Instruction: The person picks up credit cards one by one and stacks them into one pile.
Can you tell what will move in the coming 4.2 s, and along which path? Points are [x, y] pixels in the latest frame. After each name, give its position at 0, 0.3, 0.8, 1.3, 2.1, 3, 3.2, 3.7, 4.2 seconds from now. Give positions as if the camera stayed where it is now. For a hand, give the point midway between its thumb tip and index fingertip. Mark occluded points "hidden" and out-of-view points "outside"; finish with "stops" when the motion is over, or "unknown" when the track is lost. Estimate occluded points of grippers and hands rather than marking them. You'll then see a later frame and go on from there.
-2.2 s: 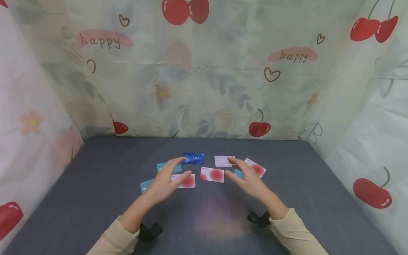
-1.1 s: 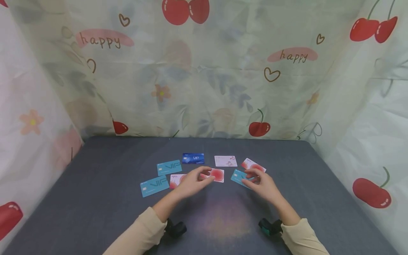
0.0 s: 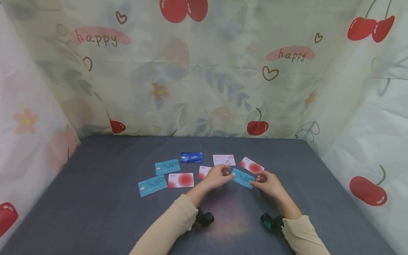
teal VIP card: [243, 178] [243, 178] [243, 178] [243, 178] [243, 178] [240, 175] [238, 175] [230, 176] [221, 180]
left hand: [231, 171] [233, 171] [233, 173] [234, 174] [234, 174] [230, 172] [228, 173] [219, 175] [210, 177]
right hand: [251, 177] [251, 178] [250, 180] [250, 180] [250, 181] [248, 176] [246, 175] [239, 176] [231, 179]

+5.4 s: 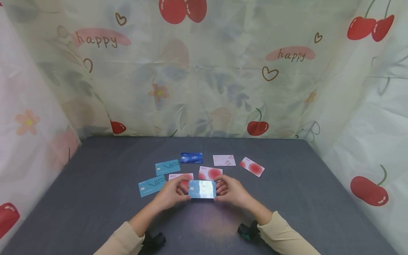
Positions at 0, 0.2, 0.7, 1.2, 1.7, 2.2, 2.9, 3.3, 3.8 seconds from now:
teal VIP card: [202, 189] [201, 192] [199, 196] [199, 198] [198, 198] [199, 199] [199, 199] [198, 198] [197, 196]
left hand: [192, 185] [190, 189] [189, 194] [189, 198] [189, 198] [189, 198] [189, 198] [189, 195] [195, 190]
right hand: [214, 187] [212, 189] [210, 193] [211, 196] [210, 196] [211, 197] [211, 196] [212, 194] [217, 189]

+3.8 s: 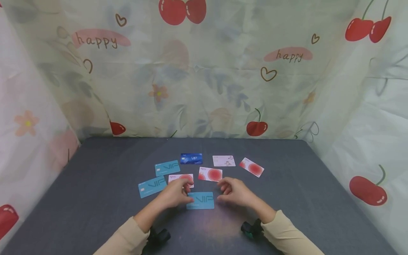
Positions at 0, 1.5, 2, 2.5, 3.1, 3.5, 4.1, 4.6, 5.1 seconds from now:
left hand: [195, 190] [223, 173] [229, 167] [236, 167] [239, 166] [239, 166] [241, 168] stops
right hand: [217, 189] [246, 175] [255, 173] [259, 172] stops

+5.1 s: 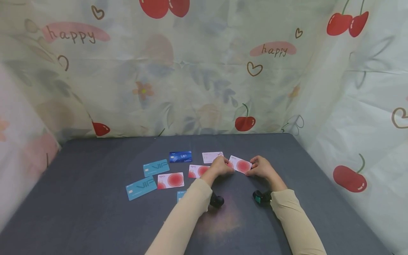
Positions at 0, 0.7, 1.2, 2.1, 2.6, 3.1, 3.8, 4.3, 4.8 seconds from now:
pink card with red circles: [240, 165] [238, 163] [231, 163] [221, 166] [210, 170] [204, 174] [195, 183] [191, 187] [190, 192]
left hand: [231, 166] [230, 163] [222, 162] [210, 165] [201, 168] [194, 171] [184, 181] [182, 184] [180, 189]
right hand: [247, 166] [245, 165] [239, 164] [228, 166] [220, 169] [213, 173] [204, 180] [202, 184] [201, 188]

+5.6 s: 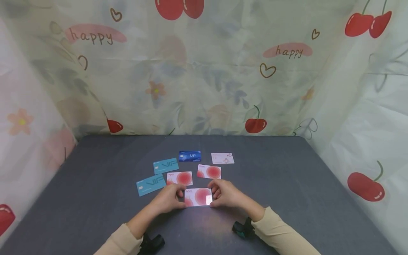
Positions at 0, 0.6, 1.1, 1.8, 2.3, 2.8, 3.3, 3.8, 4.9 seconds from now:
left hand: [188, 195] [189, 196] [189, 196] [190, 184] [194, 171] [198, 167] stops
right hand: [209, 194] [209, 195] [209, 194] [212, 184] [218, 176] [221, 171] stops

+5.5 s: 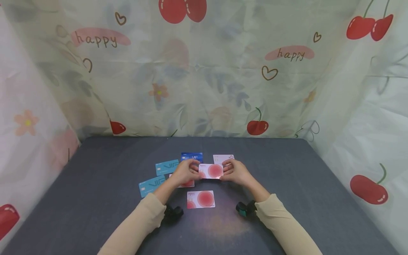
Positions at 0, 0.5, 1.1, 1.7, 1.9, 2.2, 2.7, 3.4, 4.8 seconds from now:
pink card with red circles: [211, 171] [211, 172] [208, 176] [205, 180] [204, 181] [203, 183] [203, 185] [202, 188] [201, 195]
left hand: [201, 169] [201, 169] [198, 174] [194, 178] [194, 179] [193, 180] [193, 182] [192, 185] [190, 193]
right hand: [221, 170] [221, 171] [219, 174] [216, 178] [215, 179] [214, 180] [214, 182] [213, 185] [212, 192]

